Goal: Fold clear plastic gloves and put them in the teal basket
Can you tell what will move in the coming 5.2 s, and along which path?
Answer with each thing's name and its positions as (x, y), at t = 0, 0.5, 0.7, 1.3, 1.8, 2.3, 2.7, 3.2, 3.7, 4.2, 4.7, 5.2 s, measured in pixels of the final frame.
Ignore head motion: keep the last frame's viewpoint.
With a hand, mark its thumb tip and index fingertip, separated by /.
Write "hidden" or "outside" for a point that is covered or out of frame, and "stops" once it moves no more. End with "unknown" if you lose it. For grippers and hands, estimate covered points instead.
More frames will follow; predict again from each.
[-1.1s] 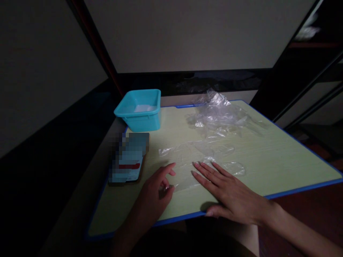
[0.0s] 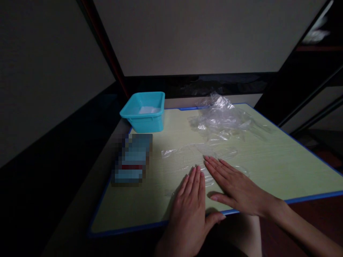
clear plastic glove: (196, 168) (196, 168) (196, 168) (196, 168) (196, 168) (198, 168) (195, 172) (202, 178) (205, 186) (205, 186) (205, 186) (204, 179)
left hand: (225, 217)/(205, 176) (182, 207)/(175, 174) (178, 206)/(173, 174) (183, 207)/(179, 176) (180, 209)/(181, 178) (189, 205)/(195, 177) (209, 224)/(216, 191) (244, 235)/(237, 191) (171, 179)/(177, 163) (171, 176)/(177, 164) (190, 159)/(199, 165) (224, 198)/(230, 191)

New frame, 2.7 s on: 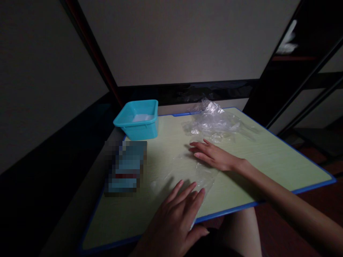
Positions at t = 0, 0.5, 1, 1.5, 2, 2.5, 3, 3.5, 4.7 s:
clear plastic glove: (190, 176) (197, 181) (200, 189) (200, 189) (200, 189) (200, 182) (195, 173) (194, 172) (197, 175)
left hand: (205, 227)/(210, 193) (239, 235)/(230, 191) (166, 185)/(172, 168) (166, 181)/(172, 169) (184, 163)/(193, 168) (218, 199)/(224, 192) (218, 198)/(223, 191) (217, 200)/(221, 193) (170, 150)/(175, 144)
right hand: (194, 157)/(188, 151) (182, 164)/(173, 160) (211, 148)/(194, 156) (216, 143)/(198, 151) (212, 139)/(204, 149) (206, 137)/(202, 144) (202, 128)/(198, 132) (196, 147)/(188, 148) (202, 138)/(196, 133)

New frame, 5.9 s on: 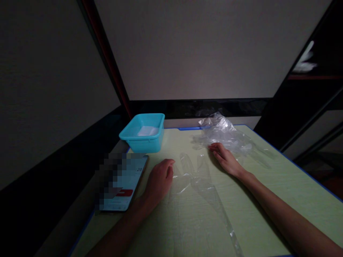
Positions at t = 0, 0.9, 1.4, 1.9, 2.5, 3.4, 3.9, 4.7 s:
left hand: (170, 167)/(176, 164) (179, 163)/(192, 174) (180, 171)/(194, 182) (160, 162)/(178, 170) (175, 175)/(191, 183) (161, 161)/(177, 167) (175, 172)/(191, 186) (174, 171)/(190, 185)
right hand: (214, 153)/(210, 147) (209, 161)/(209, 167) (201, 176)/(206, 187) (212, 159)/(214, 170) (203, 174)/(209, 189) (212, 159)/(215, 170) (203, 175)/(208, 194) (205, 174)/(212, 194)

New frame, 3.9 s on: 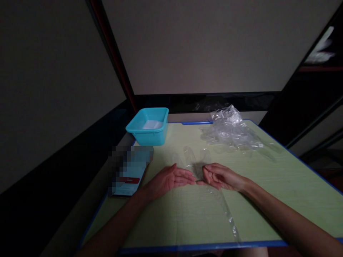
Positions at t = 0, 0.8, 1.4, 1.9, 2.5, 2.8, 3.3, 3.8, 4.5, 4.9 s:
left hand: (178, 163)/(193, 176) (177, 162)/(192, 176) (173, 159)/(187, 168) (174, 161)/(189, 171) (169, 158)/(185, 166) (172, 161)/(188, 170) (171, 163)/(188, 171) (174, 165)/(189, 173) stops
right hand: (205, 167)/(209, 183) (207, 166)/(213, 183) (210, 160)/(216, 174) (209, 162)/(214, 176) (215, 167)/(219, 175) (240, 225)/(244, 233) outside outside (226, 204)/(216, 199) (220, 193)/(205, 188)

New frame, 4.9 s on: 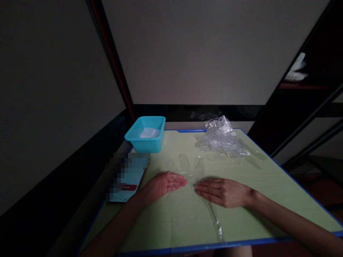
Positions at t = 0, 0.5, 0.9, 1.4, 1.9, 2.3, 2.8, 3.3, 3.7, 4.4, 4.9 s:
clear plastic glove: (192, 201) (193, 200) (192, 191) (189, 192) (188, 191) (189, 190) (190, 182) (189, 183) (189, 178) stops
left hand: (171, 172)/(183, 179) (171, 171)/(184, 179) (171, 169)/(184, 178) (172, 171)/(184, 178) (172, 171)/(184, 178) (173, 170)/(184, 179) (179, 208)/(185, 187) (183, 200)/(184, 202) (180, 182)/(175, 185) (176, 171)/(172, 172) (179, 177)/(179, 170)
right hand: (211, 198)/(198, 194) (211, 198)/(197, 195) (205, 179)/(203, 188) (209, 198)/(197, 195) (211, 202)/(203, 201) (201, 177)/(206, 178) (199, 168)/(203, 167) (200, 169)/(203, 168) (199, 166)/(203, 169) (203, 169)/(202, 164) (204, 179)/(212, 176)

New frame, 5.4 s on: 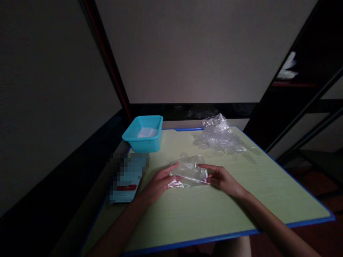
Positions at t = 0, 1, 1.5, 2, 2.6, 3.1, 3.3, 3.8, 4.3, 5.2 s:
left hand: (178, 178)/(177, 165) (169, 185)/(164, 169) (171, 187)/(166, 164) (167, 170)/(168, 164) (168, 165)/(171, 169) (169, 163)/(171, 165) (170, 166)/(172, 167) (170, 164)/(172, 167) (171, 161)/(173, 164) (174, 166)/(178, 165)
right hand: (205, 182)/(198, 167) (208, 178)/(206, 165) (211, 184)/(207, 172) (208, 165)/(207, 160) (204, 164)/(200, 155) (204, 164)/(202, 155) (203, 163)/(202, 154) (201, 163)/(202, 154) (202, 160)/(204, 152) (205, 159)/(205, 155)

